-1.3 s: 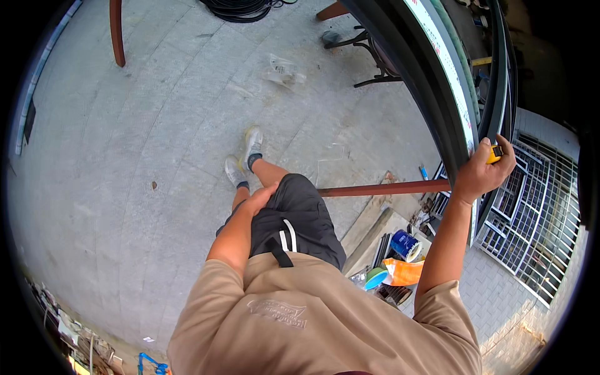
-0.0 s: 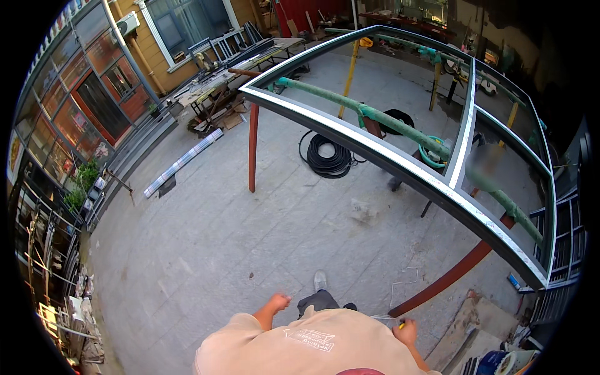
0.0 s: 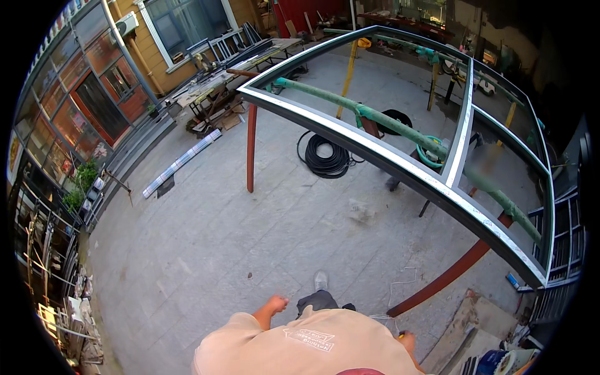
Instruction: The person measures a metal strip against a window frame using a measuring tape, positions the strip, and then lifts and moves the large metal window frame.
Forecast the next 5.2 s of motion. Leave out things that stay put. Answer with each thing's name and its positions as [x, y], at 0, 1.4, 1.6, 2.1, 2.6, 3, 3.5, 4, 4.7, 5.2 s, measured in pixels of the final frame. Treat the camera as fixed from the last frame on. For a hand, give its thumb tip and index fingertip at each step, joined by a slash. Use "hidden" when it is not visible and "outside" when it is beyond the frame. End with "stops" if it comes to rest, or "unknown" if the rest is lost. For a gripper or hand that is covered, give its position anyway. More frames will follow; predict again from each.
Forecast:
yellow tape measure: [401, 334] outside hidden hidden hidden hidden [493, 357] hidden hidden hidden
left hand: [290, 298]/[290, 303] [378, 301]/[374, 300] [387, 297]/[383, 296] [461, 317]/[456, 316] [443, 308]/[441, 304] [477, 307]/[474, 307] [535, 293]/[531, 292] [555, 275]/[553, 275] [541, 253]/[538, 250] [546, 209]/[544, 207]
right hand: [396, 340]/[401, 337] outside outside outside outside [499, 366]/[496, 370] [493, 355]/[490, 355] [486, 373]/outside [530, 312]/[527, 315] [542, 264]/[540, 267]

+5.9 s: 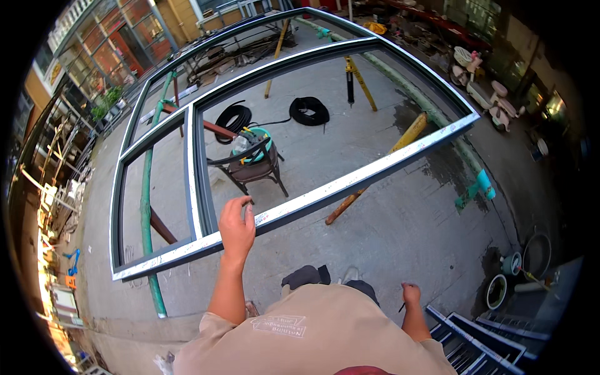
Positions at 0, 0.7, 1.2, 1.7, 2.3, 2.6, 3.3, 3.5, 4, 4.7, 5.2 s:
yellow tape measure: hidden [394, 126] [388, 131] [381, 138] [379, 137] [381, 136] [381, 136] [381, 136] [380, 136] stops
large metal window frame: [258, 75] [234, 85] [238, 81] [248, 78] [254, 74] [251, 76] [248, 79] [253, 77] [256, 74] [258, 70] [275, 63]
left hand: [249, 208]/[248, 201] [238, 210]/[235, 214] [234, 214]/[231, 217] [232, 213]/[229, 216] [233, 214]/[229, 217] [234, 213]/[230, 216] [234, 212]/[229, 216] [233, 212]/[229, 216] [232, 213]/[228, 216] stops
right hand: [403, 286]/[405, 288] [389, 122]/[390, 115] [383, 132]/[383, 127] [379, 140]/[379, 135] stops

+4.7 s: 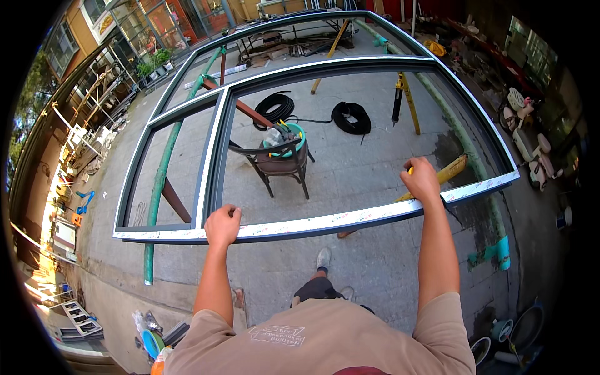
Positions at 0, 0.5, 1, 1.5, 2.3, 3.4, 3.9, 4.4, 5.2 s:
yellow tape measure: [411, 171] [408, 170] [408, 170] [414, 168] [425, 168] [422, 162] [274, 249] [237, 262] [232, 256]
large metal window frame: [295, 69] [319, 65] [324, 67] [281, 79] [248, 80] [266, 75] [290, 73] [284, 77] [285, 76]
left hand: [238, 210]/[234, 212] [235, 209]/[231, 211] [235, 209]/[230, 210] [239, 208]/[236, 211] [248, 211]/[245, 215] [241, 209]/[240, 211] [255, 229]/[289, 222] [245, 265]/[244, 242] [232, 251]/[234, 245]
right hand: [407, 173]/[409, 168] [404, 174]/[407, 170] [404, 173]/[407, 168] [408, 170]/[411, 165] [419, 168]/[423, 164] [415, 159]/[419, 154] [268, 258]/[262, 233] [407, 208]/[414, 183] [449, 199]/[457, 187]

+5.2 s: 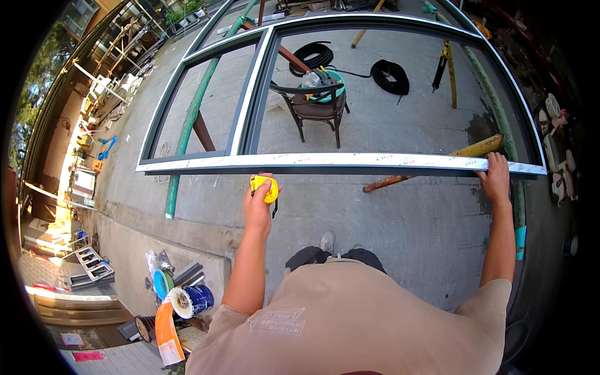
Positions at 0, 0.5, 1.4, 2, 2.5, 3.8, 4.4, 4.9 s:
yellow tape measure: [265, 188] [229, 189] [193, 190] [184, 183] [183, 145] [199, 164] [191, 133] [190, 202]
large metal window frame: [337, 19] [332, 20] [308, 45] [291, 50] [284, 44] [314, 45] [313, 35] [304, 42]
left hand: [266, 183]/[268, 177] [226, 184]/[229, 177] [188, 185]/[193, 179] [180, 178]/[186, 173] [179, 141]/[184, 137] [196, 157]/[202, 153] [186, 126]/[192, 125] [186, 197]/[193, 192]
right hand: [480, 171]/[489, 161] [460, 206]/[473, 196] [364, 257]/[379, 254] [328, 262]/[338, 263] [285, 233]/[291, 233] [304, 265]/[314, 268] [247, 213]/[256, 216] [257, 251]/[270, 240]

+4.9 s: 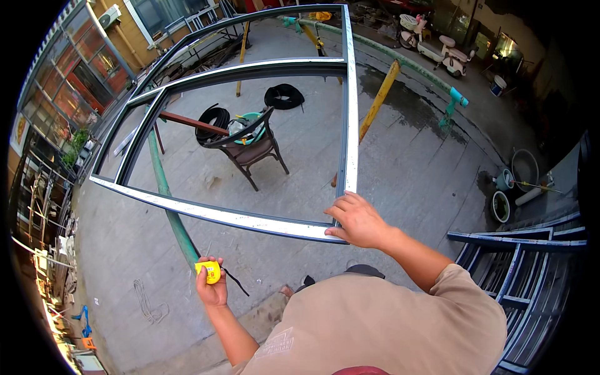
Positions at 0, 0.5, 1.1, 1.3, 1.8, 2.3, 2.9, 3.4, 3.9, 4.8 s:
yellow tape measure: [208, 272] [252, 260] [305, 197] [322, 175] [327, 136] [321, 123] [324, 134] [325, 139] [327, 140] [330, 108]
black and yellow caulking gun: [320, 52] [320, 52] [320, 52] [320, 52] [320, 52] [320, 52] [320, 52] [319, 48] [305, 49] outside
left hand: [200, 268]/[204, 259] [238, 257]/[247, 243] [292, 188]/[302, 184] [314, 162]/[318, 163] [333, 128]/[326, 130] [327, 117]/[319, 119] [323, 131]/[315, 134] [324, 136]/[317, 141] [327, 136]/[320, 142] [333, 102]/[327, 103]
right hand: [328, 234]/[329, 213] [375, 232]/[373, 211] [408, 214]/[406, 201] [415, 189]/[413, 178] [388, 94]/[386, 90] [344, 41]/[342, 39] [304, 47]/[304, 48] [313, 60]/[314, 62] [300, 52]/[300, 54] [445, 12]/[440, 12]

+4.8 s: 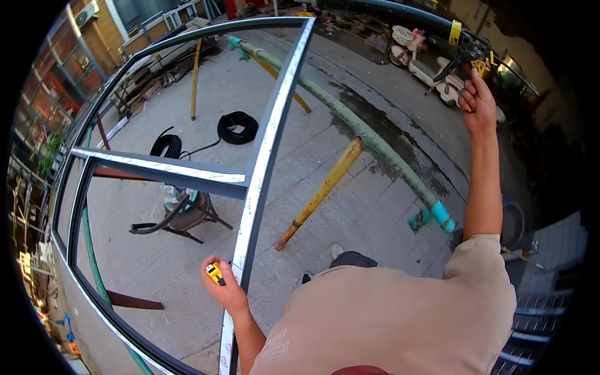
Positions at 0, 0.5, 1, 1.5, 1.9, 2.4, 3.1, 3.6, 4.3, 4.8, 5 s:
yellow tape measure: [216, 274] [307, 233] [448, 195] [465, 131] [470, 131] [427, 110] [385, 94] [392, 118] [367, 72] [348, 64] [353, 68]
black and yellow caulking gun: [445, 33] [506, 198] [477, 288] [475, 312] [482, 260] [479, 205] [462, 135] [446, 106] [410, 66] [389, 51] [377, 45]
left hand: [221, 263]/[216, 258] [320, 225]/[310, 216] [453, 195]/[451, 184] [469, 135]/[468, 127] [475, 137]/[472, 130] [391, 206]/[384, 206] [391, 95]/[387, 99] [393, 111]/[391, 118] [373, 70]/[372, 76] [352, 62]/[354, 67] [355, 65]/[358, 70]
right hand: [475, 72]/[466, 67] [504, 216]/[502, 224] [478, 293]/[477, 298] [475, 300]/[473, 303] [482, 261]/[480, 265] [481, 204]/[480, 211] [465, 135]/[468, 140] [448, 107]/[452, 110] [417, 67]/[420, 68] [395, 49]/[397, 50] [382, 44]/[384, 45]

